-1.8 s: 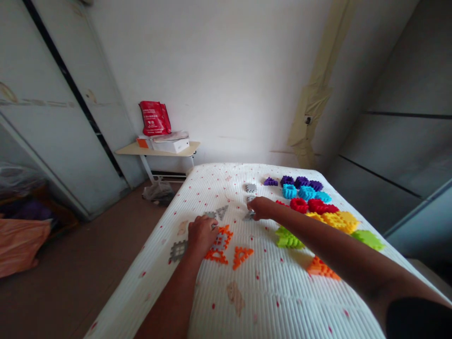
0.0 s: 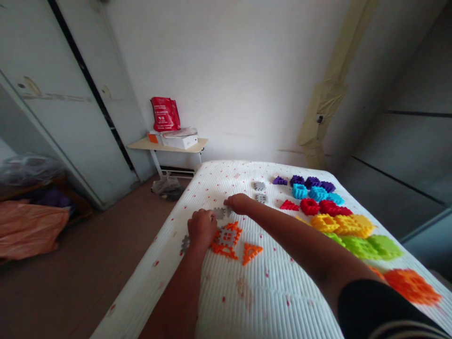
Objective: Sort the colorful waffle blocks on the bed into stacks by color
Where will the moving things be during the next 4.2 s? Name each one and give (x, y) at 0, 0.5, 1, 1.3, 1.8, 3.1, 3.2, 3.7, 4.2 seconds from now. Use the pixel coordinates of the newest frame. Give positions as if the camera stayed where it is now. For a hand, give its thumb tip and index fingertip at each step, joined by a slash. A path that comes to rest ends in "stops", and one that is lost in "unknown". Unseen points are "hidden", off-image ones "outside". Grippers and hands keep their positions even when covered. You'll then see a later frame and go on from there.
gray triangular waffle block: (229, 209) (259, 205) (259, 211) stops
gray solid square waffle block: (220, 213) (220, 213) (220, 213) (220, 213) (220, 213) (226, 205) (237, 194) (260, 183) (259, 184)
left hand: (213, 218)/(214, 217) (212, 222)/(215, 218) (212, 222)/(215, 217) (212, 222)/(215, 218) (213, 222)/(215, 219) (222, 208)/(220, 210) (220, 207)/(218, 208) stops
right hand: (233, 208)/(226, 206) (265, 208)/(257, 203) (263, 216)/(258, 210) (264, 215)/(259, 210) (264, 214)/(257, 208) (231, 211)/(227, 200) (239, 202)/(235, 189) (261, 185)/(261, 181) (259, 186)/(259, 183)

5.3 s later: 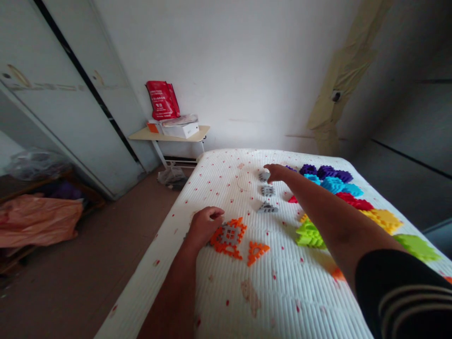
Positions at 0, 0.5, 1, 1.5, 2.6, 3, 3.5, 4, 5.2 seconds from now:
gray perforated square waffle block: (230, 235) (232, 232) (227, 207) (227, 206) (266, 188) stops
orange triangular waffle block: hidden hidden hidden hidden (235, 236) (235, 236) (232, 233) (234, 210) (259, 234)
left hand: (223, 218)/(225, 215) (231, 231)/(231, 228) (223, 210)/(217, 210) (225, 210)/(220, 211) (222, 208)/(219, 207) (222, 209)/(220, 207) (234, 227)/(232, 225) (232, 215)/(231, 208) (235, 217)/(233, 210)
right hand: (270, 182)/(262, 168) (273, 181)/(264, 167) (254, 200)/(249, 189) (227, 216)/(224, 202) (270, 197)/(265, 185) (270, 198)/(265, 186) (268, 196)/(261, 183) (263, 185)/(257, 180) (266, 247)/(261, 243)

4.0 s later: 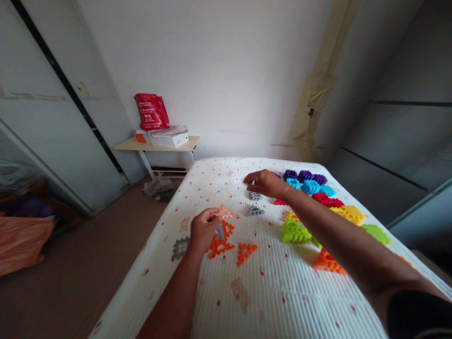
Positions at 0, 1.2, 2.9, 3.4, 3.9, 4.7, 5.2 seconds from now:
orange triangular waffle block: (223, 213) (247, 234) (326, 254) (323, 256) (323, 256) (323, 256) hidden
orange triangular waffle block: (245, 252) (245, 252) (245, 252) (245, 252) (250, 248) (321, 273) (338, 257)
left hand: (222, 218)/(221, 212) (224, 219)/(223, 213) (224, 222)/(222, 218) (238, 242)/(239, 241) (247, 256)/(249, 255) (309, 284)/(319, 283) (282, 262)/(288, 263)
right hand: (249, 188)/(244, 184) (253, 244)/(249, 242) (346, 263)/(343, 268) (350, 271)/(338, 263) (314, 290)/(304, 290) (342, 282)/(332, 277) (354, 267)/(348, 265)

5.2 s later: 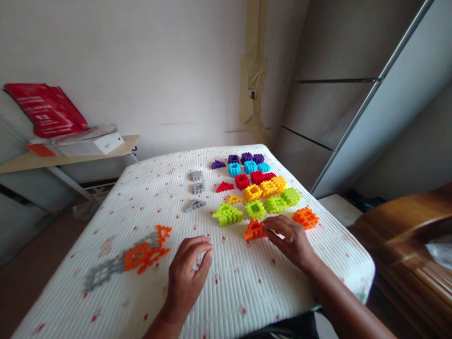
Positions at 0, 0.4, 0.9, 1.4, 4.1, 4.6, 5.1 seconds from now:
orange square waffle block: (136, 256) (136, 256) (136, 256) (137, 256) (309, 217) (305, 217) (310, 221)
left hand: (206, 251)/(212, 250) (207, 252)/(212, 251) (207, 251)/(212, 250) (139, 253)/(144, 248) unknown
right hand: (268, 231)/(264, 231) (268, 231)/(265, 232) (268, 233)/(264, 231) (277, 236)/(273, 231) (322, 224)/(302, 211) (314, 218)/(303, 210) (307, 228)/(299, 214)

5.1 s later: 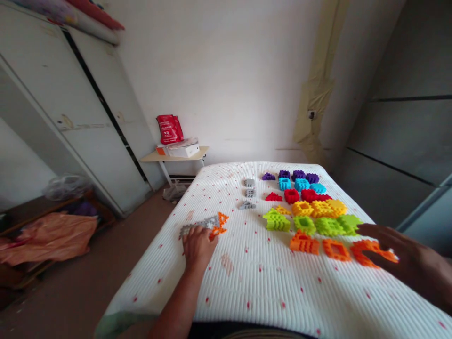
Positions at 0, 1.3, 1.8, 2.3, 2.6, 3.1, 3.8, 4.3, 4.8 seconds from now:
orange triangular waffle block: (216, 232) (237, 236) (245, 230) (249, 231) (247, 230) (245, 237) (253, 239) (305, 235) (304, 237)
left hand: (215, 236)/(211, 234) (235, 235)/(233, 228) (242, 236)/(243, 226) (245, 240)/(247, 235) (242, 236)/(243, 227) (241, 241)/(239, 227) (236, 234)/(237, 224) (238, 234)/(239, 228) (238, 234)/(239, 229)
right hand: (366, 255)/(356, 237) (250, 247)/(248, 250) (251, 245)/(250, 247) (251, 246)/(247, 247) (255, 242)/(249, 243) (254, 240)/(248, 235) (264, 241)/(258, 232) (311, 236)/(306, 230) (309, 239)/(304, 236)

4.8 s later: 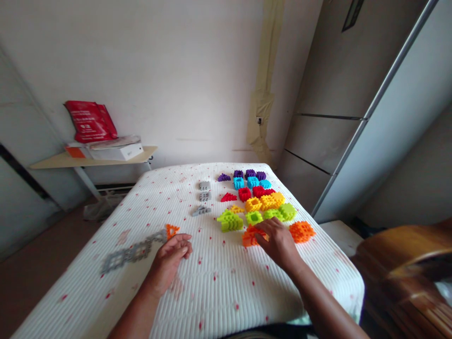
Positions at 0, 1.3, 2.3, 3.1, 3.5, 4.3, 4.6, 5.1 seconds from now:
orange triangular waffle block: (172, 230) (171, 230) (207, 257) (251, 231) (253, 233) stops
left hand: (187, 247)/(190, 240) (170, 237)/(169, 236) (204, 255)/(198, 267) (197, 250)/(200, 261) (196, 250)/(200, 260) (193, 247)/(194, 256) (154, 237)/(157, 229) (149, 240)/(157, 235)
right hand: (258, 233)/(254, 232) (213, 277)/(217, 287) (217, 260)/(212, 253) (256, 234)/(253, 230) (259, 233)/(256, 231) (261, 237)/(259, 230) (246, 257)/(240, 255) (231, 271)/(225, 271)

